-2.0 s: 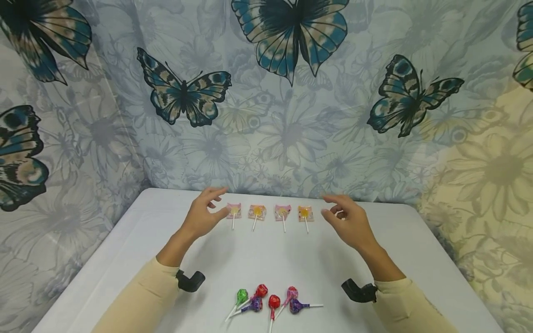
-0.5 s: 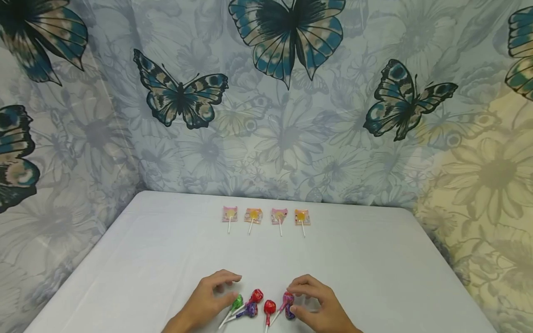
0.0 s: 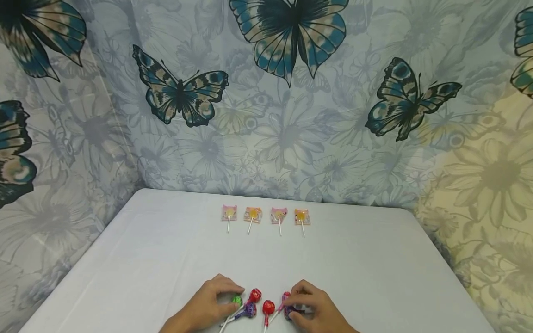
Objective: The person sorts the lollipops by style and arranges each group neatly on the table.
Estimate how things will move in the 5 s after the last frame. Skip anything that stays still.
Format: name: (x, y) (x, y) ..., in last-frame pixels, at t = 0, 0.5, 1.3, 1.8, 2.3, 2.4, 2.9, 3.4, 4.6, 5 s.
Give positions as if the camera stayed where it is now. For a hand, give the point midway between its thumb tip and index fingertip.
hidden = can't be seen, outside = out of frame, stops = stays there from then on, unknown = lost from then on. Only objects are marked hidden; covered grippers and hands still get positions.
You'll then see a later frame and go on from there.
green round lollipop: (236, 302) (232, 285) (217, 244) (217, 231) (219, 232) (218, 233) stops
purple round lollipop: (289, 313) (289, 313) (290, 314) (290, 314) (290, 314) (291, 314) (291, 314) (293, 312) (295, 279) (288, 253)
left hand: (250, 300) (244, 285) (226, 243) (225, 230) (226, 230) (226, 231) (228, 235) stops
right hand: (294, 312) (293, 316) (292, 317) (292, 317) (292, 316) (293, 316) (293, 316) (293, 313) (303, 281) (296, 255)

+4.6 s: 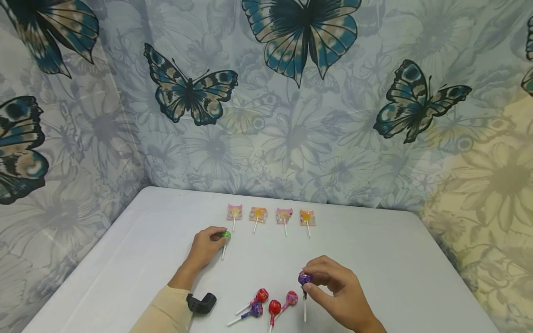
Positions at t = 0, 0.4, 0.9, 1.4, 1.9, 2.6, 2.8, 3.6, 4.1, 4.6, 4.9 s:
purple round lollipop: (305, 278) (299, 253) (273, 226) (254, 222) (245, 229) (241, 237) stops
right hand: (312, 281) (306, 255) (281, 228) (261, 221) (251, 229) (247, 237) (247, 238) (246, 238) (250, 234) (265, 229) (271, 233)

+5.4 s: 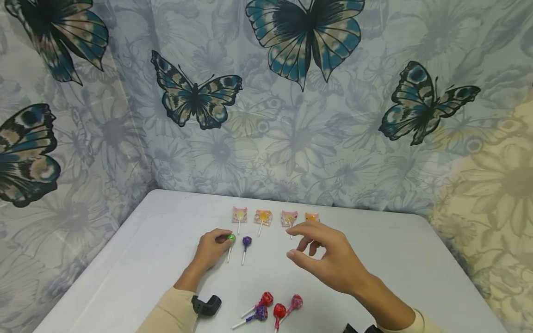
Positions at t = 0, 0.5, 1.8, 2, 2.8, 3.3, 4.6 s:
pink round lollipop: (297, 302) (297, 302) (297, 302) (297, 302) (299, 298) (307, 289) (305, 245)
right hand: (295, 246) (315, 262) (305, 288) (302, 289) (302, 300) (310, 291) (311, 248)

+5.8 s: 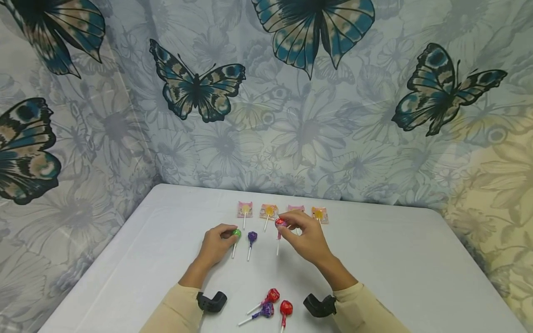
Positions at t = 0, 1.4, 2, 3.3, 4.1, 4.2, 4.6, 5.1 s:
pink round lollipop: (281, 224) (270, 233) (270, 238) stops
right hand: (285, 224) (275, 233) (275, 237) (275, 238) (294, 229) (298, 231) (309, 252) (309, 278)

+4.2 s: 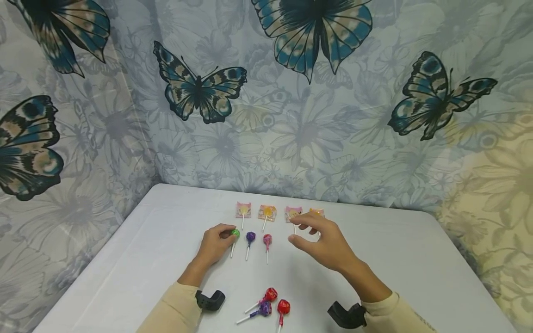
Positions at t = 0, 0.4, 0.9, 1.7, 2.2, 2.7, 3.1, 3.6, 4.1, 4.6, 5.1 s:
red round lollipop: (283, 307) (283, 307) (283, 307) (283, 307) (283, 307) (284, 307) (286, 306) (291, 300) (298, 292) (308, 262) (305, 239)
right hand: (297, 231) (307, 249) (308, 276) (297, 295) (290, 302) (286, 309) (289, 308) (294, 302) (305, 295) (314, 265) (310, 241)

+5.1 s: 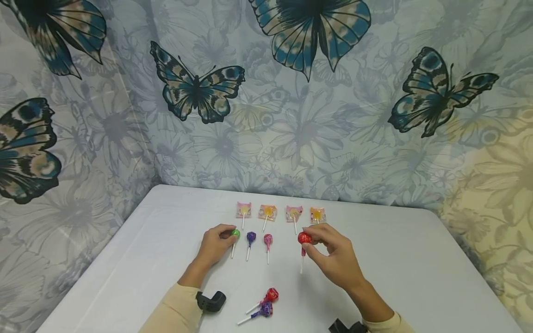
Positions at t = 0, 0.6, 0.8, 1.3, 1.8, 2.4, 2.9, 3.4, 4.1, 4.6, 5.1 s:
red round lollipop: (305, 239) (295, 229) (291, 229) (288, 232) (286, 238) stops
right hand: (311, 240) (300, 229) (298, 229) (294, 232) (292, 237) (292, 241) (297, 238) (302, 239) (305, 265) (292, 286) (281, 291)

